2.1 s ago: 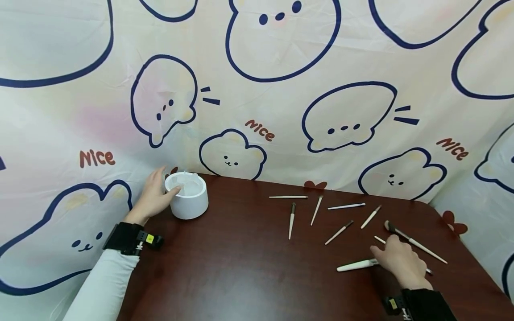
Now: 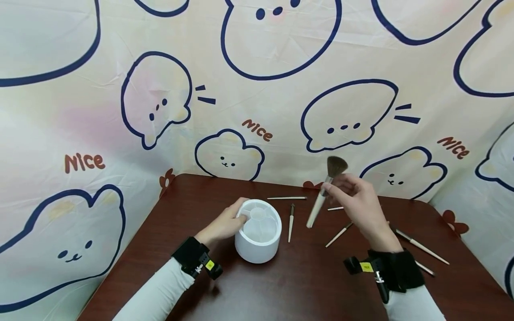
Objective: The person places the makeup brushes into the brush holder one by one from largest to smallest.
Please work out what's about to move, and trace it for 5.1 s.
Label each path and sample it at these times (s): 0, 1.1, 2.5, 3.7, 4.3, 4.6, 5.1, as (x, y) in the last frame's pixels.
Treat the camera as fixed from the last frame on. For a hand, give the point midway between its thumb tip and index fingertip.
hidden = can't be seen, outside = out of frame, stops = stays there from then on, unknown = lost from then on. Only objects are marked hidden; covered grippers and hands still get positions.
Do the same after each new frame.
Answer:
large fluffy powder brush: (324, 191) (277, 190) (246, 205) stops
medium tan-tipped blush brush: (418, 244) (418, 244) hidden hidden (405, 194) (374, 182) (313, 179)
right hand: (334, 185) (283, 189) (342, 190) unknown

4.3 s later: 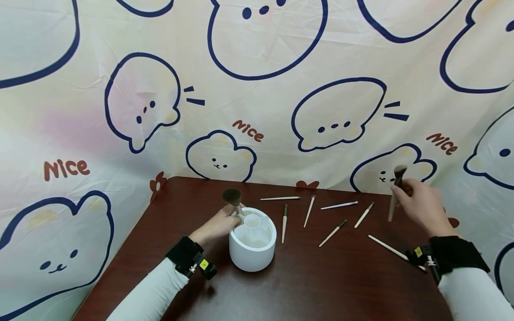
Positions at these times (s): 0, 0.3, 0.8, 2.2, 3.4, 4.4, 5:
medium tan-tipped blush brush: (395, 192) (364, 181) (303, 180) (252, 205) stops
dark-bristled contour brush: (284, 224) (284, 224) (284, 224) (284, 224) (289, 223) (277, 187) (266, 207)
right hand: (402, 188) (374, 177) (314, 175) (261, 207) (295, 216) (286, 183) (273, 207)

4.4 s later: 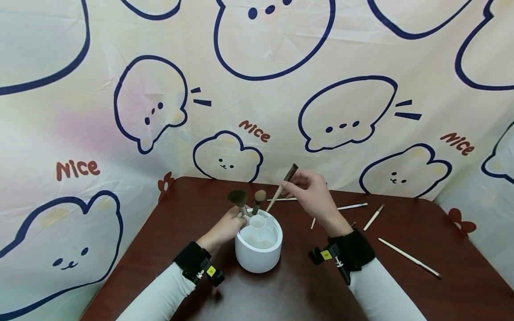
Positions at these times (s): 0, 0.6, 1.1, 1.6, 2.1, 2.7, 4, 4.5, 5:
dark-bristled contour brush: (281, 188) (270, 208) (271, 213) (280, 218) stops
thin dark-tipped makeup brush: (353, 226) (353, 226) (353, 226) (353, 226) (344, 238) (341, 239) (278, 207) (280, 213) hidden
right hand: (292, 184) (279, 208) (279, 210) (319, 199) (355, 229) (346, 229) (283, 216) (285, 212) (328, 211)

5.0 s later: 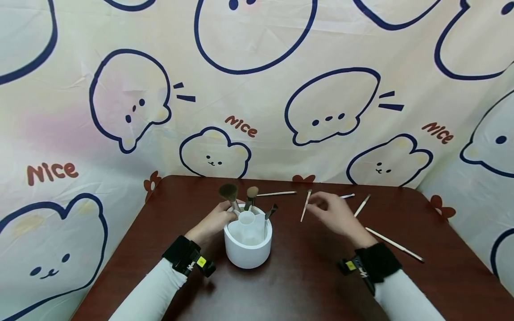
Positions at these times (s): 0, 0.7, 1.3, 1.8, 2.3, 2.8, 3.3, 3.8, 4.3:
white round brush holder: (248, 237) (248, 238) (248, 239) (249, 238) (256, 232) stops
long cream-handled makeup brush: (395, 244) (386, 239) (390, 247) (390, 241) (348, 201) (288, 197) (277, 206) (269, 198) (269, 198)
right hand: (316, 204) (400, 236) (399, 240) (398, 237) (355, 199) (295, 198) (284, 212) (294, 207) (361, 199)

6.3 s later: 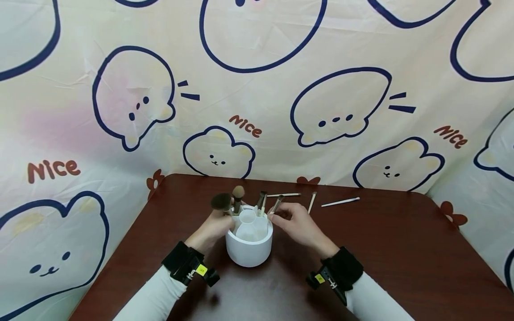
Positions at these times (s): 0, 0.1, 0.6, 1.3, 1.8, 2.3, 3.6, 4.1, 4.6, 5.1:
cream-handled angled makeup brush: (273, 210) (269, 211) (259, 205) stops
slim pale eyeshadow brush: (312, 203) (312, 203) (312, 203) (311, 212) (288, 188) (265, 217) (263, 226) stops
slim cream detail brush: (282, 194) (282, 194) (282, 194) (282, 194) (282, 194) (282, 194) hidden hidden (313, 226) (294, 205)
right hand: (278, 216) (274, 218) (299, 200) (319, 203) (303, 184) (276, 217) unknown

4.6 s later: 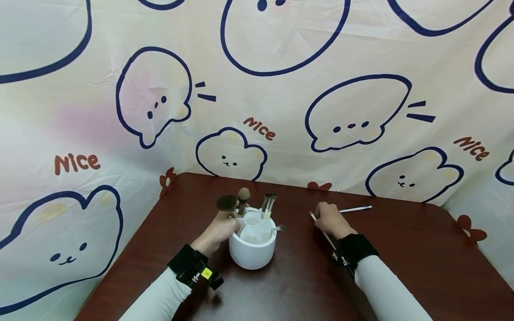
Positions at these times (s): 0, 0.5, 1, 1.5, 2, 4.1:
slim cream detail brush: (324, 232) (307, 209) (282, 232) (291, 228) (283, 225) (274, 225)
right hand: (326, 215) (321, 203) (296, 230) (306, 227) (300, 221) unknown

